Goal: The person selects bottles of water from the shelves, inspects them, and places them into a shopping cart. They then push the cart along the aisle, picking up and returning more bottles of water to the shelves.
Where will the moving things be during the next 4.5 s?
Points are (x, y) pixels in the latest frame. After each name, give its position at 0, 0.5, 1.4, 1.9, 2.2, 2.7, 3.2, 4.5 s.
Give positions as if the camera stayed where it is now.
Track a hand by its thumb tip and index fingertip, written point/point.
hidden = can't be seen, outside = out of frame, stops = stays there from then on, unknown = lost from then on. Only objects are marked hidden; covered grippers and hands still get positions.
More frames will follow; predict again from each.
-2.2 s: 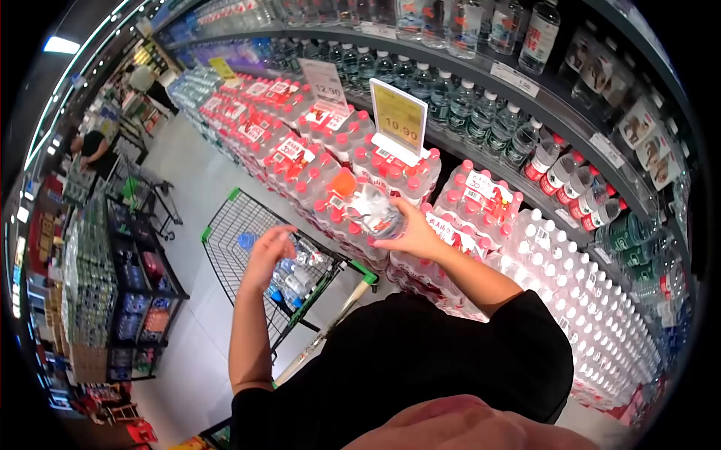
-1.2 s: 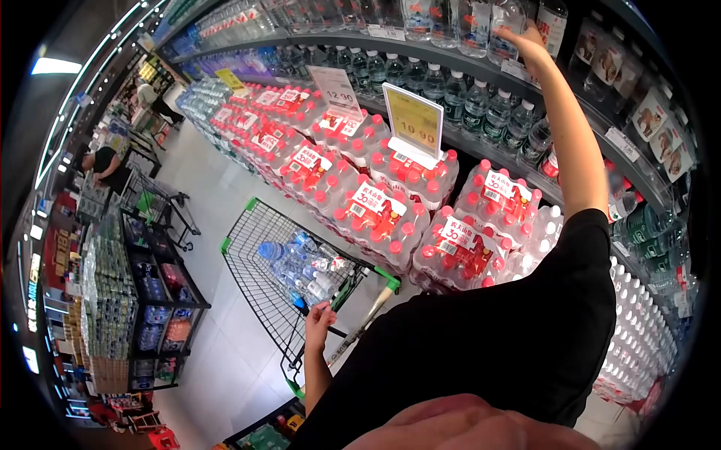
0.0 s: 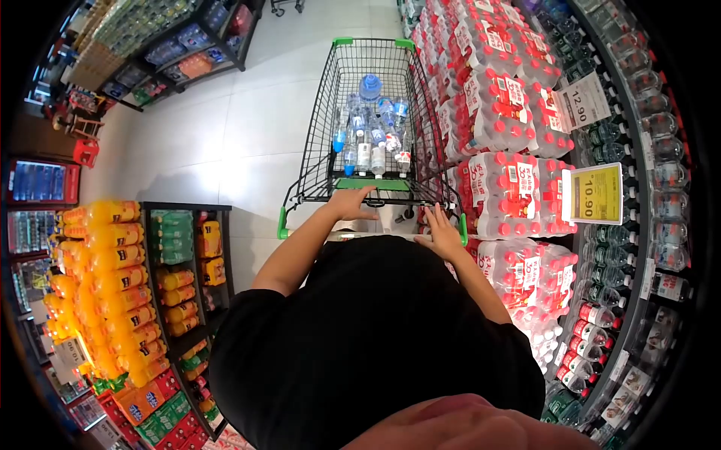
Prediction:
wire shopping cart with green trim: (370, 146) (363, 132) (352, 172) (365, 217) (384, 230) (389, 233) (392, 236) (358, 159)
left hand: (375, 218)/(372, 191) (355, 203)/(362, 190) (337, 236)/(346, 225) (347, 279)/(355, 270) (351, 284)/(357, 271) (352, 276)/(359, 264) (355, 284)/(361, 275) (346, 221)/(353, 210)
right hand: (417, 240)/(428, 208) (398, 231)/(414, 211) (380, 289)/(392, 262) (401, 317)/(403, 302) (412, 321)/(407, 311) (414, 317)/(412, 308) (416, 321)/(415, 311) (408, 260)/(404, 242)

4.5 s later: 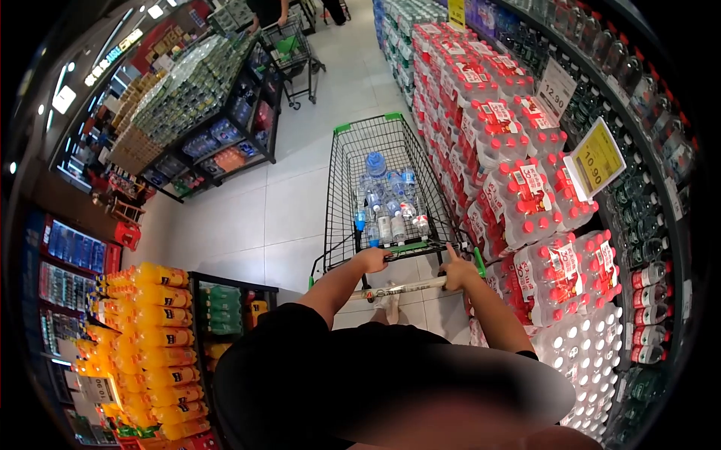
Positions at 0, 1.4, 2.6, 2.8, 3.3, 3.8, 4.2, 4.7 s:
wire shopping cart with green trim: (385, 205) (340, 180) (375, 199) (385, 216) (412, 272) (429, 306) (422, 312) (425, 329)
left hand: (386, 265)/(391, 256) (357, 234)/(366, 229) (350, 270)/(348, 256) (358, 281)/(351, 275) (381, 340)/(370, 335) (404, 365)/(388, 361) (403, 362)/(385, 356) (399, 379)/(382, 372)
right hand: (449, 286)/(442, 272) (421, 245)/(414, 237) (416, 289)/(415, 281) (420, 302)/(421, 293) (446, 364)/(447, 359) (465, 385)/(463, 381) (462, 387)/(463, 384) (458, 411)/(459, 405)

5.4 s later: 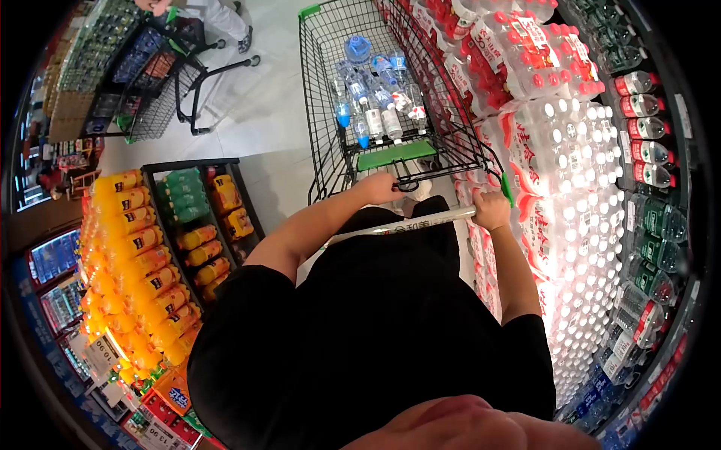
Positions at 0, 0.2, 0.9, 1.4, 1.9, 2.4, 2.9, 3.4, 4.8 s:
wire shopping cart with green trim: (377, 101) (382, 104) (380, 105) (382, 101) (383, 94) (385, 89) (377, 82) stops
water bottle with white cap and white picture label: (391, 121) (391, 121) (391, 121) (391, 121) (388, 110) (388, 105) (518, 181) (591, 252) (545, 173)
left hand: (403, 195)/(389, 191) (404, 193)/(396, 187) (401, 181)/(393, 165) (379, 135)/(374, 129) (400, 120)/(378, 112) (387, 100)/(389, 111) (513, 196)/(509, 177) (565, 241)/(571, 225) (443, 129)/(443, 128)
right hand: (475, 205)/(478, 198) (480, 203)/(482, 197) (480, 187)/(484, 187) (474, 190)/(477, 188) (474, 182)/(474, 177) (474, 177)/(475, 176) (534, 193)/(556, 160) (581, 258)/(578, 247) (527, 186)/(536, 178)

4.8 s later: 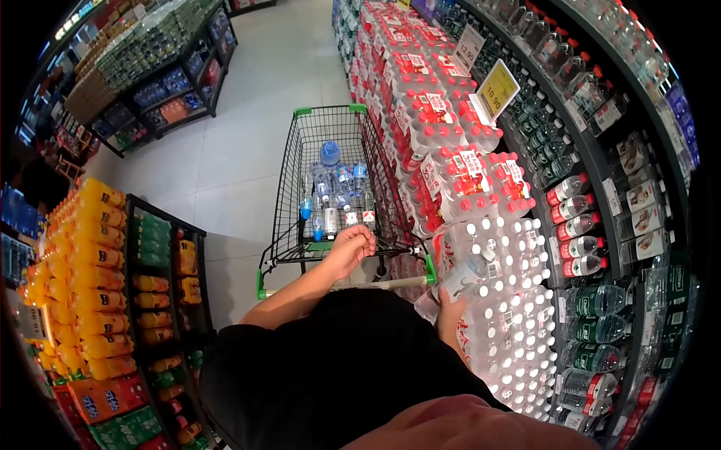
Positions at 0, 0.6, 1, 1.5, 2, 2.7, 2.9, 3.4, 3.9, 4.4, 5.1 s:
wire shopping cart with green trim: (338, 193) (335, 182) (334, 176) (332, 174) (337, 167) (332, 160) (323, 151) (307, 128) (307, 120) (322, 121) (385, 112)
water bottle with white cap and white picture label: (460, 279) (432, 253) (423, 245) (426, 229) (455, 210) (442, 199) (419, 183) (388, 166) (390, 172) (410, 183) (507, 200)
left hand: (369, 239)/(368, 238) (327, 219)/(329, 217) (326, 226)/(321, 232) (318, 224)/(318, 227) (312, 216)/(312, 205) (298, 204)/(293, 190) (282, 188)/(281, 176) (274, 158)/(276, 150) (271, 147)/(277, 135) (291, 122)/(293, 126) (498, 205)/(517, 184)
right hand: (440, 289)/(453, 284) (414, 260)/(430, 256) (409, 253)/(420, 250) (411, 237)/(418, 235) (442, 218)/(445, 216) (429, 208)/(434, 208) (405, 192)/(411, 192) (373, 176)/(386, 176) (371, 176)/(383, 181) (388, 182)/(402, 187) (474, 197)/(507, 203)

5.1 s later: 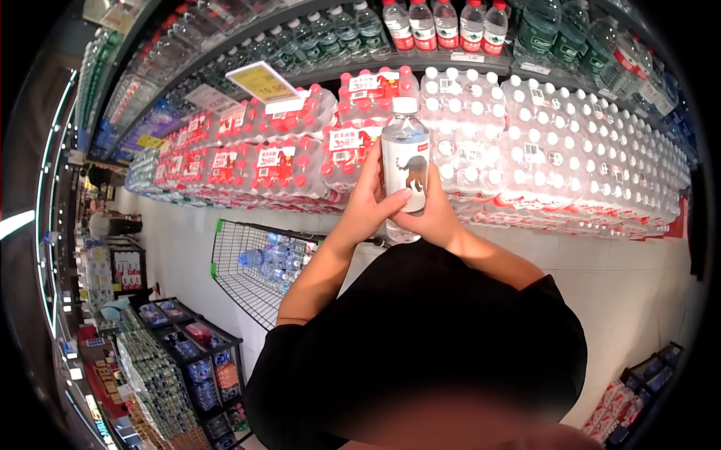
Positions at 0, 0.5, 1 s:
water bottle with white cap and white picture label: (406, 169) (461, 100) outside
left hand: (409, 193)/(386, 135) (482, 118)/(451, 75) outside
right hand: (390, 215)/(408, 158) (473, 160)/(502, 111) (522, 184)/(549, 161)

